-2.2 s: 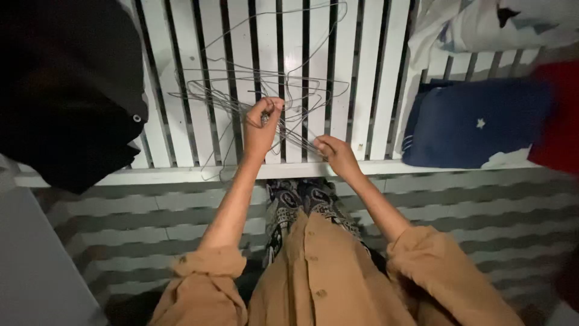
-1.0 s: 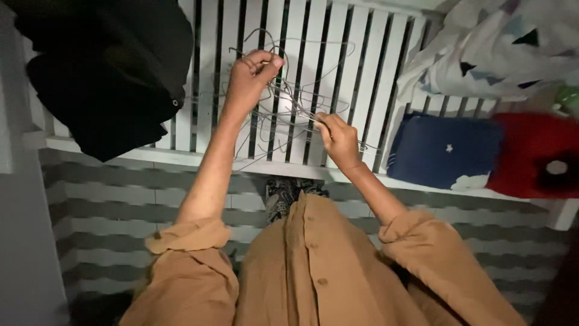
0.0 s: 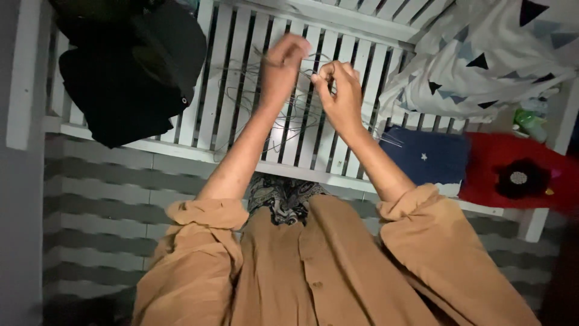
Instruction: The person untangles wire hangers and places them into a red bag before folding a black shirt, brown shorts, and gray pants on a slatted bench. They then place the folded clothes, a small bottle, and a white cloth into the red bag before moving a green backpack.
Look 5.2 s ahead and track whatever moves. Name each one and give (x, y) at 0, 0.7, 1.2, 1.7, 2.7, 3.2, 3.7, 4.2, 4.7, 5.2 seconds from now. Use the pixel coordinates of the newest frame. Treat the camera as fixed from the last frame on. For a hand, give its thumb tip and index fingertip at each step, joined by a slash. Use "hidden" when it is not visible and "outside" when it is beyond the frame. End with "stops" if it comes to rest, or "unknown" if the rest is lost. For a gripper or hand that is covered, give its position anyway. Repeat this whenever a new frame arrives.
bunch of wire hangers: (312, 86) (261, 85) (250, 54) (289, 69) (258, 103) (251, 101) (246, 93) (247, 86) (251, 71) (251, 71)
thin wire hanger: (308, 60) (308, 60) (308, 60) (308, 60) (308, 60) (308, 60) (308, 60) (307, 43) (323, 27) (330, 42)
left hand: (308, 47)/(311, 51) (198, 13)/(192, 7) (249, 33)/(257, 32) (315, 85)/(315, 60) (250, 119)/(251, 119) (242, 113)/(241, 112) (242, 109)/(240, 108) (245, 97)/(242, 96) (249, 76)/(247, 77) (253, 63)/(251, 65)
right hand: (315, 76)/(324, 77) (309, 114)/(315, 114) (381, 39)/(381, 42) (307, 57)/(304, 59) (318, 122)/(315, 119) (319, 121)/(314, 117) (318, 127)/(316, 125) (323, 93)/(320, 91) (355, 52)/(352, 51) (366, 44)/(364, 45)

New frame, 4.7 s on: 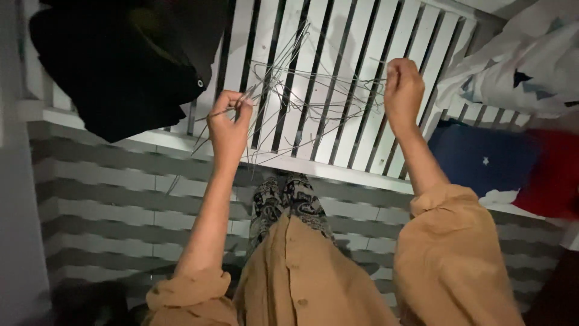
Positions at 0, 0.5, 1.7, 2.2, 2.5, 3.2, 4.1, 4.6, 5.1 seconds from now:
bunch of wire hangers: (252, 95) (250, 102) (347, 111) (291, 90) (287, 96) (277, 111) (260, 100) (246, 127) (285, 133)
thin wire hanger: (362, 63) (373, 82) (411, 159) (471, 178) (465, 170) (374, 150) (372, 147) (440, 135) (403, 146)
left hand: (249, 101)/(245, 102) (253, 91)/(251, 94) (372, 89)/(359, 93) (304, 69)/(290, 76) (296, 70)/(277, 78) (291, 60)/(272, 77) (261, 63)/(250, 69) (263, 120)/(255, 116) (305, 106)/(303, 109)
right hand: (395, 68)/(391, 67) (421, 81)/(416, 82) (450, 156)/(454, 158) (562, 197)/(548, 196) (545, 146)/(539, 143) (419, 128)/(412, 133) (439, 147)/(418, 142) (512, 145)/(511, 122) (453, 130)/(462, 100)

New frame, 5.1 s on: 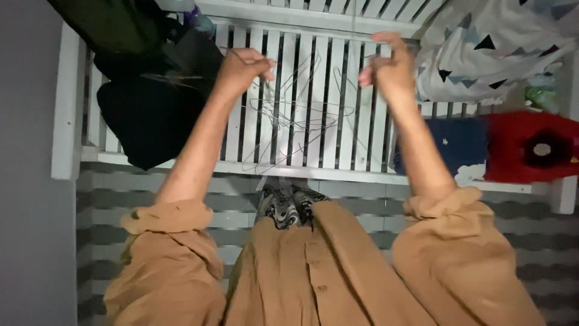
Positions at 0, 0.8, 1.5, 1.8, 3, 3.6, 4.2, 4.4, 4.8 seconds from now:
bunch of wire hangers: (262, 86) (276, 92) (259, 81) (230, 82) (240, 67) (240, 69) (246, 79) (263, 76) (275, 72)
thin wire hanger: (357, 95) (316, 102) hidden hidden hidden hidden hidden hidden hidden
thin wire hanger: hidden hidden hidden (284, 126) (312, 75) (297, 76) (294, 61) (296, 56) (315, 38)
left hand: (271, 61)/(271, 66) (279, 74)/(290, 74) (268, 81)/(255, 63) (233, 91)/(222, 76) (239, 69)/(223, 52) (237, 76)/(227, 58) (253, 80)/(256, 76) (272, 73)/(274, 71) (286, 61)/(287, 67)
right hand: (376, 59)/(375, 37) (327, 73)/(332, 52) (287, 77)/(271, 47) (308, 135)/(303, 130) (334, 61)/(334, 61) (313, 67)/(301, 61) (292, 48)/(290, 45) (286, 52)/(283, 49) (288, 55)/(288, 49)

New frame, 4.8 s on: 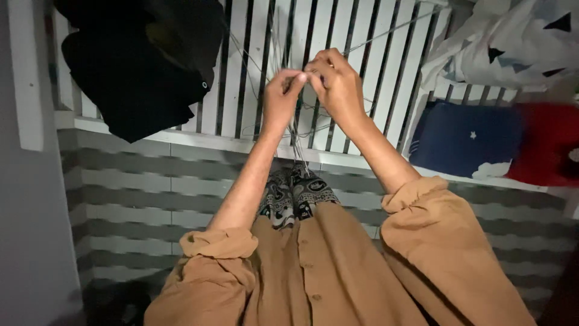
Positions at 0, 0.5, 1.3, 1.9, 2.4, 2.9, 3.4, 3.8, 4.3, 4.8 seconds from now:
bunch of wire hangers: (288, 86) (294, 78) (240, 84) (213, 105) (232, 108) (241, 96) (244, 109) (278, 102) (260, 91) (283, 69)
thin wire hanger: (348, 59) (306, 83) hidden hidden hidden hidden hidden hidden hidden hidden
thin wire hanger: hidden hidden (297, 122) (343, 121) (356, 128) (363, 107) (379, 115) (371, 146) (378, 129) (337, 109)
left hand: (303, 74)/(303, 78) (299, 71)/(308, 77) (221, 85)/(230, 99) (191, 89)/(203, 106) (203, 87)/(221, 99) (215, 72)/(234, 84) (225, 76)/(236, 91) (271, 96)/(280, 112) (270, 93)/(270, 105) (274, 74)/(256, 93)
right hand: (309, 75)/(308, 69) (308, 74)/(308, 64) (294, 129)/(298, 108) (356, 135)/(353, 128) (362, 138)/(360, 129) (374, 136)/(370, 131) (407, 145)/(404, 137) (378, 137)/(369, 135) (381, 143)/(381, 132) (349, 121)/(344, 111)

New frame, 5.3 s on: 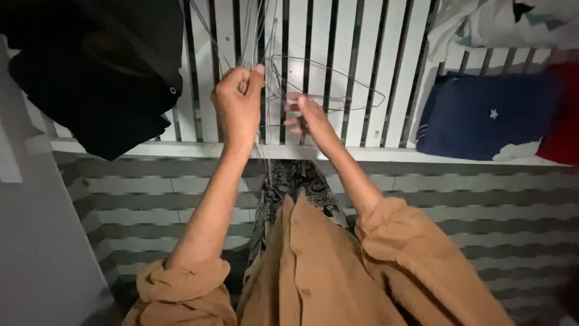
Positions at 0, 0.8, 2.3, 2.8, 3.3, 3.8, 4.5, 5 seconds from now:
bunch of wire hangers: (255, 68) (201, 59) (222, 61) (224, 70) (217, 70) (213, 76) (223, 78) (223, 69)
thin wire hanger: (303, 100) (356, 66) (369, 61) (323, 56) (319, 39) (328, 41) (345, 29) outside
left hand: (260, 68)/(248, 92) (209, 68)/(212, 79) (223, 87)/(222, 99) (223, 92)/(221, 104) (219, 91)/(218, 104) (220, 96)/(219, 108) (230, 95)/(229, 101) (225, 92)/(224, 98)
right hand: (302, 97)/(288, 96) (387, 73)/(381, 63) (354, 65)/(354, 64) (312, 79)/(322, 53) (325, 62)/(320, 50) (328, 50)/(317, 41) (369, 47)/(361, 31) (328, 30)/(331, 31)

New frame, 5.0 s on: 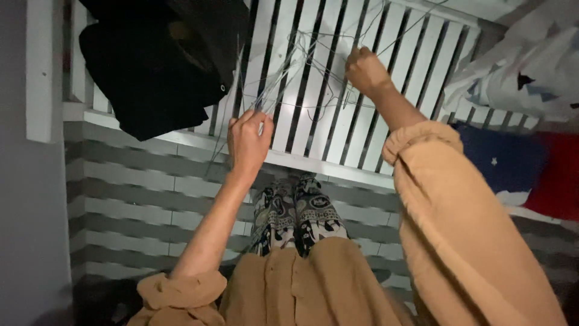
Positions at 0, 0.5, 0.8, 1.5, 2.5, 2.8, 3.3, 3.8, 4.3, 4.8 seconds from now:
bunch of wire hangers: (270, 95) (280, 87) (309, 82) (231, 108) (276, 100) (246, 99) (239, 114) (243, 111) (258, 111) (293, 120)
thin wire hanger: (375, 32) (337, 65) (321, 82) hidden hidden hidden hidden hidden hidden hidden
thin wire hanger: hidden hidden (335, 79) (335, 79) (294, 122) hidden hidden hidden hidden hidden
thin wire hanger: hidden (329, 93) (329, 93) (329, 93) (329, 93) (329, 93) (347, 98) (391, 99) (402, 218) outside
thin wire hanger: (299, 89) (299, 89) (299, 89) (299, 89) (299, 89) (299, 89) (299, 89) (318, 98) (298, 171) outside
left hand: (268, 116)/(265, 121) (292, 100)/(290, 102) (313, 95)/(317, 94) (220, 133)/(204, 131) (274, 102)/(266, 95) (254, 116)/(239, 108) (238, 130)/(222, 119) (241, 124)/(234, 118) (276, 124)/(279, 110) (313, 131)/(324, 122)
right hand: (360, 71)/(362, 71) (350, 90)/(342, 66) (313, 91)/(328, 69) (358, 98)/(365, 77) (305, 141)/(299, 136) (332, 123)/(333, 110) (367, 113)/(363, 111) (424, 111)/(419, 97) (426, 182)/(420, 171) (508, 225)/(499, 217)

